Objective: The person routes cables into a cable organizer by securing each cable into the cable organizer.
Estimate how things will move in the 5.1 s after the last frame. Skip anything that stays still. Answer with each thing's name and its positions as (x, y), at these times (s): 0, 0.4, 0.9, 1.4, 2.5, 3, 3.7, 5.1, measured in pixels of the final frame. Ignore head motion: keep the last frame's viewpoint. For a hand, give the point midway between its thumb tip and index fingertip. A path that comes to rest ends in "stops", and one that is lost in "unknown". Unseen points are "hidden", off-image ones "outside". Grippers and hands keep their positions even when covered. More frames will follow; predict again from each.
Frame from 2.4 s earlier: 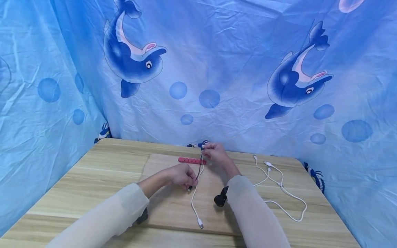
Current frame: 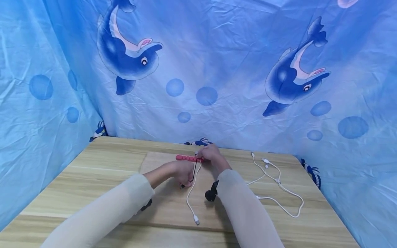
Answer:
left hand: (183, 187) (184, 188) (188, 184) (189, 180) (185, 181) (183, 185) stops
right hand: (195, 157) (194, 158) (194, 157) (193, 157) (193, 157) (193, 157) (198, 154) (251, 150)

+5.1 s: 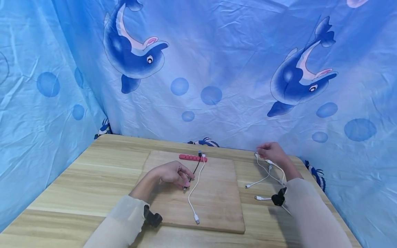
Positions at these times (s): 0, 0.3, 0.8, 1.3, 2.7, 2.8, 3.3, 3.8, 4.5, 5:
short white cable: (262, 180) (262, 180) (262, 180) (263, 179) (265, 174) (265, 173) (263, 167) (263, 163) (260, 152) (256, 148)
right hand: (255, 150) (267, 156) (270, 164) (268, 168) (266, 157) (266, 155) (265, 147) (264, 142) (262, 135) (255, 130)

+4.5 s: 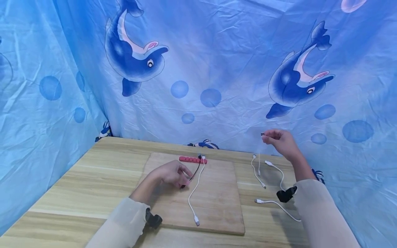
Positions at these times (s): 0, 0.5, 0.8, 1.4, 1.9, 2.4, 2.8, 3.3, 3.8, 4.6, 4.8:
short white cable: (259, 154) (254, 149) (246, 148) (232, 145) (221, 143) (217, 141) (214, 143) (208, 149) (199, 160) (192, 168) (193, 168)
left hand: (186, 183) (188, 178) (199, 174) (212, 167) (216, 163) (212, 166) (205, 169) (195, 178) (182, 184) (173, 187) (173, 185)
right hand: (261, 137) (254, 132) (247, 130) (232, 127) (223, 123) (221, 122) (219, 124) (211, 132) (201, 144) (194, 153) (194, 155)

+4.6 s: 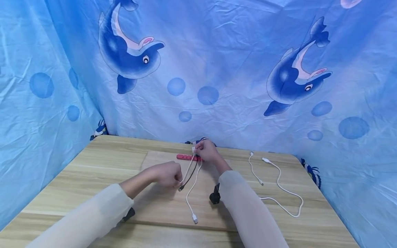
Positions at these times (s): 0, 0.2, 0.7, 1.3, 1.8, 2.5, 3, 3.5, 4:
left hand: (170, 186) (170, 184) (176, 185) (175, 187) (176, 185) (176, 185) (174, 186) (178, 190) (180, 188)

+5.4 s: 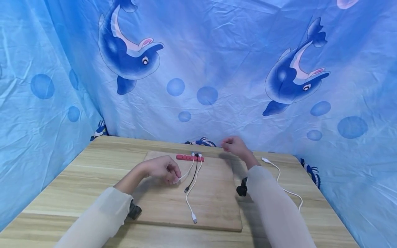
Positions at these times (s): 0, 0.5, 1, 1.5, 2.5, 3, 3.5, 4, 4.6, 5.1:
short white cable: (252, 170) (252, 170) (252, 170) (251, 169) (257, 167) (256, 163) (252, 157) (246, 149) (238, 142) (226, 139)
left hand: (173, 182) (170, 184) (168, 183) (168, 184) (168, 184) (167, 184) (169, 185) (170, 184) (178, 172) (193, 163)
right hand: (219, 145) (238, 147) (248, 152) (250, 155) (249, 157) (246, 151) (240, 142) (236, 134) (231, 126) (220, 124)

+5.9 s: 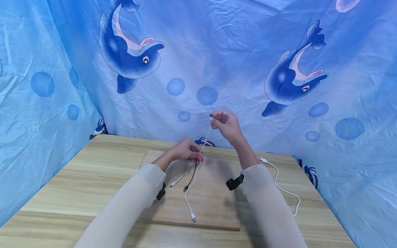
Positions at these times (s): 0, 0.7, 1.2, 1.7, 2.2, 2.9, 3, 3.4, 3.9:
short white cable: (207, 136) (198, 145) (190, 156) (187, 163) (185, 167) stops
left hand: (198, 156) (183, 165) (172, 176) (171, 181) (171, 185) (175, 187) stops
right hand: (208, 119) (206, 129) (195, 142) (191, 149) (187, 152) stops

